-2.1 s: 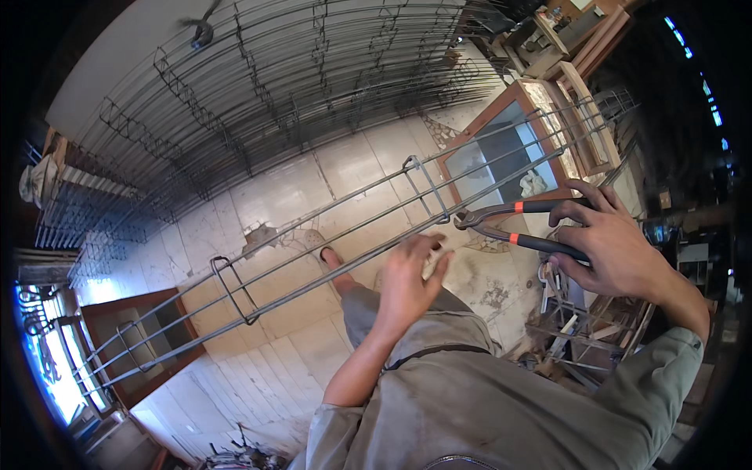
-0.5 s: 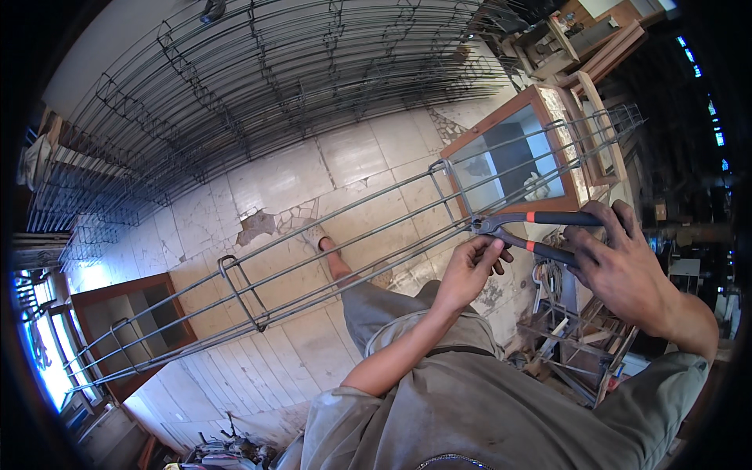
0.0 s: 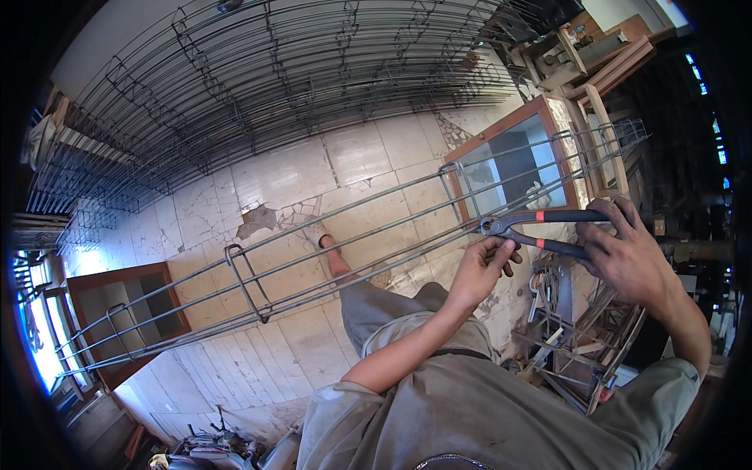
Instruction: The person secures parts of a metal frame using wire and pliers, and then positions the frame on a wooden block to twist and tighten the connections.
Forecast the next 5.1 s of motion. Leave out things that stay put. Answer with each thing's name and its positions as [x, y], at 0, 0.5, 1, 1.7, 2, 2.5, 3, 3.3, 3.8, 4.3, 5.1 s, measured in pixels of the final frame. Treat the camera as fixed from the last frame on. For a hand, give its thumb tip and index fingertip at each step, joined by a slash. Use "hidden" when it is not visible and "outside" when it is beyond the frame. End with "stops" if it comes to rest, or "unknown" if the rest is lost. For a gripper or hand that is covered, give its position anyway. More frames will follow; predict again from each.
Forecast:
black pliers with orange bands: [541, 229] [539, 234] [557, 233] [543, 226] [543, 224] [543, 230] [549, 260] [544, 256] [549, 263] [551, 270] [548, 275]
left hand: [511, 242]/[516, 252] [540, 284]/[533, 257] [547, 242]/[548, 213] [481, 245]/[468, 227] [484, 237]/[468, 231] [487, 246]/[482, 206] [537, 254]/[540, 237] [548, 269]/[554, 234] [547, 256]/[552, 235] [539, 262]/[550, 247] [535, 265]/[549, 249]
right hand: [589, 265]/[590, 243] [579, 259]/[584, 227] [589, 244]/[588, 226] [575, 237]/[577, 229] [574, 236]/[571, 222] [573, 240]/[574, 237] [568, 297]/[579, 249] [566, 275]/[571, 253] [576, 284]/[579, 244] [573, 295]/[577, 256] [559, 309]/[573, 266]

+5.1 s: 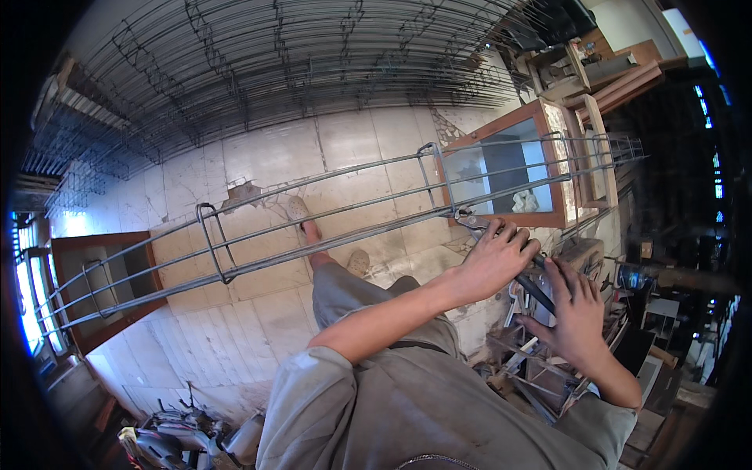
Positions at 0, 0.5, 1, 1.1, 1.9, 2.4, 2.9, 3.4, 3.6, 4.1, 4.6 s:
black pliers with orange bands: [522, 268] [485, 286] [434, 307] [425, 311] [304, 347] [177, 305] [158, 282] [159, 293] [147, 288] stops
long rebar cage frame: [327, 208] [327, 208] [327, 208] [327, 208] [327, 208] [327, 208] [173, 262] [174, 280] [175, 281] [171, 281] [178, 283]
left hand: [510, 258]/[526, 243] [472, 289]/[495, 272] [395, 268]/[404, 275] [384, 274]/[395, 284] [262, 327]/[256, 316] [178, 373]/[181, 365] [119, 314]/[107, 306] [121, 322]/[121, 324] [122, 322]/[123, 326] [122, 324]/[122, 330] [128, 328]/[125, 327]
right hand: [532, 305]/[550, 262] [510, 293]/[488, 301] [464, 328]/[448, 330] [452, 341]/[440, 331] [342, 378]/[339, 363] [199, 341]/[199, 332] [176, 327]/[175, 303] [190, 347]/[190, 319] [190, 377]/[189, 350] outside outside

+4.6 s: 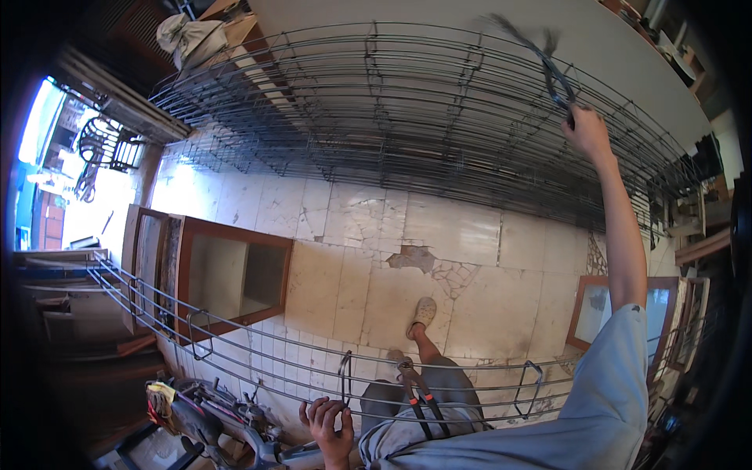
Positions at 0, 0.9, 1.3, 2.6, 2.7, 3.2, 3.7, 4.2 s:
long rebar cage frame: [437, 390] [455, 359] [455, 359] [421, 387] [420, 391] [405, 401] [402, 402] [396, 411]
thin piece of tie wire: hidden outside [250, 458] [330, 442] [325, 440] [294, 436] [266, 431] [254, 430]
left hand: [347, 410]/[342, 409] [248, 462]/[271, 439] [161, 406]/[173, 398] [181, 332]/[190, 333] [179, 326]/[187, 328] [179, 302]/[184, 306] [170, 293]/[174, 295] [154, 285]/[156, 283]
right hand: [570, 122]/[575, 118] outside outside [349, 466]/[349, 466] [343, 464]/[343, 465] [308, 451]/[307, 451] [276, 452]/[278, 450] [263, 452]/[266, 452]

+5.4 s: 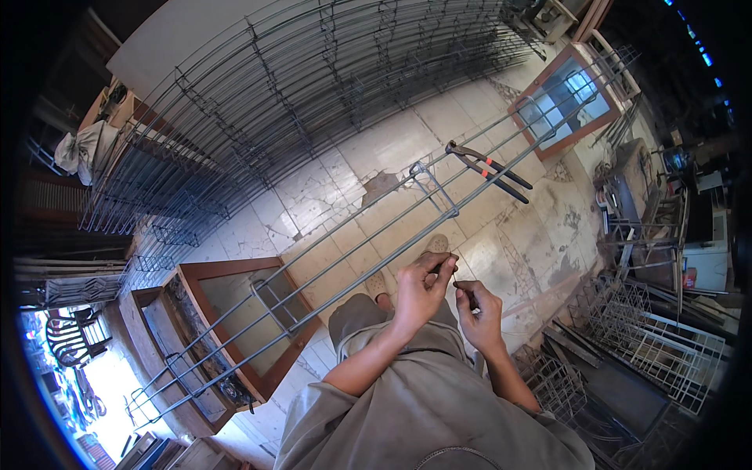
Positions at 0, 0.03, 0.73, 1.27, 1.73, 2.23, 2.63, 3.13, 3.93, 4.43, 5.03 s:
long rebar cage frame: [482, 159] [482, 159] [499, 151] [499, 151] [497, 151] [495, 153] stops
thin piece of tie wire: [455, 273] [456, 271] [450, 251] [441, 223] [446, 222] [447, 222] [448, 222] [449, 222] [457, 210] [442, 198] [443, 204]
left hand: [452, 261]/[452, 255] [454, 262]/[453, 256] [452, 231]/[434, 221] [449, 222]/[432, 225] [453, 223]/[435, 218] [455, 221]/[437, 218] [452, 220]/[435, 217] [453, 218]/[435, 211] [452, 227]/[446, 211] [458, 216]/[448, 213] [457, 218]/[445, 219]
right hand: [460, 291]/[459, 285] [460, 288]/[459, 282] [461, 253]/[459, 250] [444, 230]/[443, 229] [447, 228]/[448, 231] [446, 227]/[447, 228] [447, 230]/[447, 231] [449, 231]/[448, 233] [467, 214]/[464, 190] [433, 182]/[426, 162] [439, 182]/[435, 171]

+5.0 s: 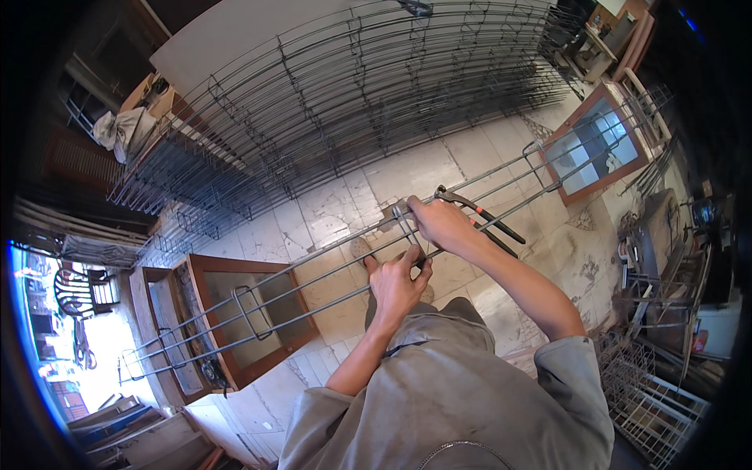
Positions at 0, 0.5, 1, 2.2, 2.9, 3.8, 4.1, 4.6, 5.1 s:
long rebar cage frame: [472, 202] [477, 199] [474, 200] [474, 197] [469, 200] [474, 201] [475, 200] [484, 190] [475, 198]
thin piece of tie wire: [421, 244] [419, 244] [420, 255] [430, 264] [389, 199] [418, 251] [418, 249] [425, 241] [420, 258]
left hand: [430, 261]/[419, 260] [426, 258]/[415, 260] [422, 258]/[410, 253] [423, 254]/[410, 252] [409, 250]/[405, 245] [410, 242]/[409, 249] [410, 235]/[405, 246] [423, 235]/[420, 231] [423, 270]/[417, 250]
right hand: [422, 222]/[420, 211] [410, 220]/[408, 213] [435, 252]/[419, 238] [440, 293]/[443, 291] [368, 240]/[355, 229] [424, 255]/[428, 252] [423, 259]/[430, 254] [407, 264]/[412, 252] [543, 302]/[553, 294]

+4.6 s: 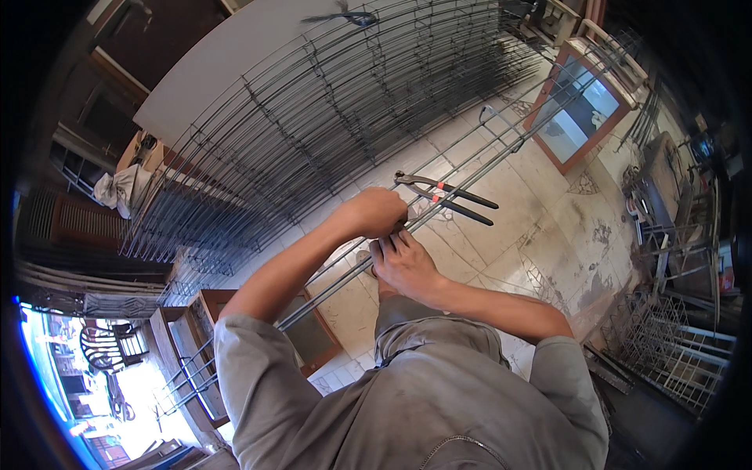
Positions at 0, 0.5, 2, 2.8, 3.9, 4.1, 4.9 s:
black pliers with orange bands: [442, 194] [442, 194] [481, 262] [344, 234] [338, 233] [338, 233] [351, 238]
long rebar cage frame: [444, 173] [434, 182] [413, 189] stops
thin piece of tie wire: [397, 234] [393, 250] [403, 243] [391, 243] [390, 242] [391, 242] hidden
left hand: [394, 228]/[391, 225] [397, 262]/[389, 243] [394, 247]/[398, 233] [409, 257]/[399, 239] [407, 255]/[401, 238] [411, 257]/[401, 235] [425, 257]/[413, 235]
right hand: [384, 259]/[385, 246] [514, 268]/[524, 256] [553, 297]/[553, 280] [466, 254]/[460, 233] [459, 236]/[454, 221] [456, 234]/[448, 215] [458, 248]/[460, 225]

